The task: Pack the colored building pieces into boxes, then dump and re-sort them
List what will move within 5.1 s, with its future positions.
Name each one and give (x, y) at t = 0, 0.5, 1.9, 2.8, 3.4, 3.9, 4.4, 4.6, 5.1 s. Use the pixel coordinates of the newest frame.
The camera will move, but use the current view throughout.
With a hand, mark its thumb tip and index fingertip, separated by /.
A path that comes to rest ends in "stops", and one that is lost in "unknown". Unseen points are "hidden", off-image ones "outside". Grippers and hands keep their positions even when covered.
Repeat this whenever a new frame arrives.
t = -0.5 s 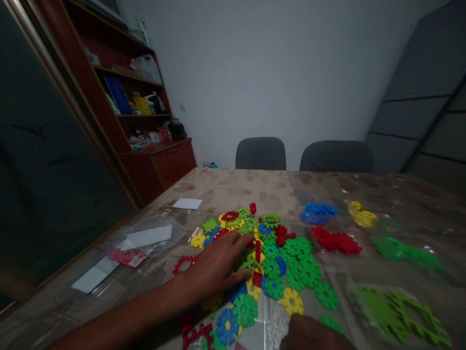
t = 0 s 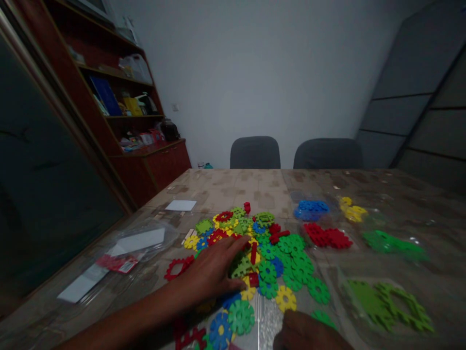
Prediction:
light green square piece: hidden hidden (408, 281) (401, 299) (397, 293) (378, 289) stops
left hand: (242, 288)/(250, 240) (241, 280)/(250, 235) (243, 279)/(263, 255) (240, 273)/(261, 257) (231, 256)/(251, 245) (208, 238)/(218, 229) (206, 255)/(221, 237) (205, 259)/(222, 238) (205, 266)/(219, 246)

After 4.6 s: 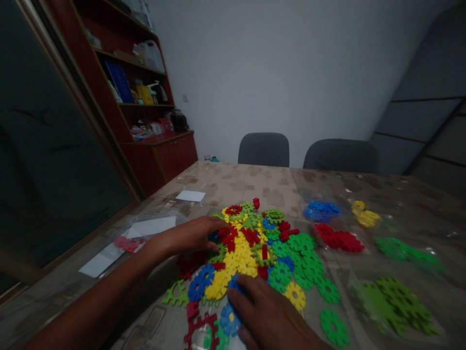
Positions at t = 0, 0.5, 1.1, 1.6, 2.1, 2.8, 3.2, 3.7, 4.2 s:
yellow gear pieces: hidden hidden hidden (243, 279) (239, 292) (237, 319) (226, 296) (234, 283) (245, 268)
left hand: (215, 248)/(232, 231) (215, 255)/(228, 238) (216, 255)/(231, 239) stops
right hand: (243, 334)/(226, 298) (216, 295)/(216, 283) (226, 300)/(222, 292) (251, 265)/(245, 271) (247, 281)/(235, 286) (243, 342)/(234, 306) (234, 307)/(221, 283) (241, 291)/(243, 292) (250, 270)/(249, 269)

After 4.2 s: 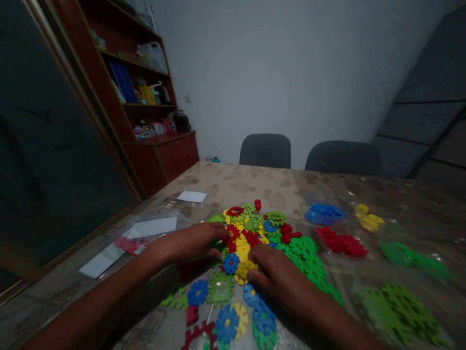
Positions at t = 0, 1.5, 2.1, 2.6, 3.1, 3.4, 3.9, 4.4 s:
yellow gear pieces: (246, 271) (447, 209) (393, 225) stops
heap of mixed colored building pieces: (255, 265) (255, 265) (258, 261) (257, 266) (252, 269) (252, 269) (247, 269) (249, 276)
left hand: (219, 256)/(232, 243) (235, 243)/(243, 235) (237, 234)/(246, 218) (251, 246)/(255, 229) (227, 261)/(238, 244) (224, 247)/(227, 226) (235, 242)/(244, 238) outside/(213, 281)
right hand: (252, 274)/(251, 273) (434, 212)/(435, 215) (402, 202)/(396, 202) unknown

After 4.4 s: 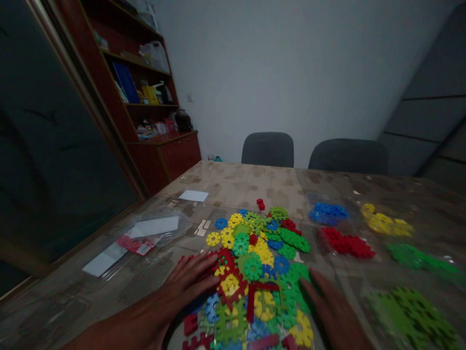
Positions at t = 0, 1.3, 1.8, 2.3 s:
left hand: outside/(215, 281) (246, 261)/(255, 259) (245, 262)/(253, 262) (245, 262)/(252, 262)

